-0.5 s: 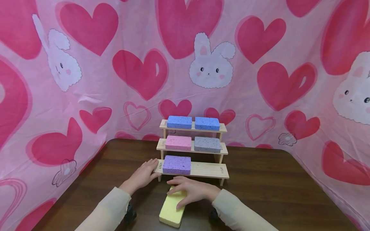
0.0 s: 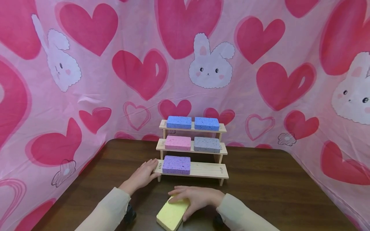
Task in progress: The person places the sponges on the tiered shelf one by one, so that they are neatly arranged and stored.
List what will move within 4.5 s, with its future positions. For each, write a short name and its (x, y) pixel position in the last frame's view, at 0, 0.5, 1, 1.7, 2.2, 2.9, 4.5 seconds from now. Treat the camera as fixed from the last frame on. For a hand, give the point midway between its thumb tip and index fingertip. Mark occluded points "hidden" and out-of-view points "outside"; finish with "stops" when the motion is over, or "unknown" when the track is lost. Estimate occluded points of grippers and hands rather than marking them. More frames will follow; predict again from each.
yellow sponge: (173, 212) (174, 213) (180, 211) (188, 200) (193, 192) (203, 178) hidden
right hand: (175, 213) (177, 214) (182, 211) (190, 202) (196, 193) (205, 181) unknown

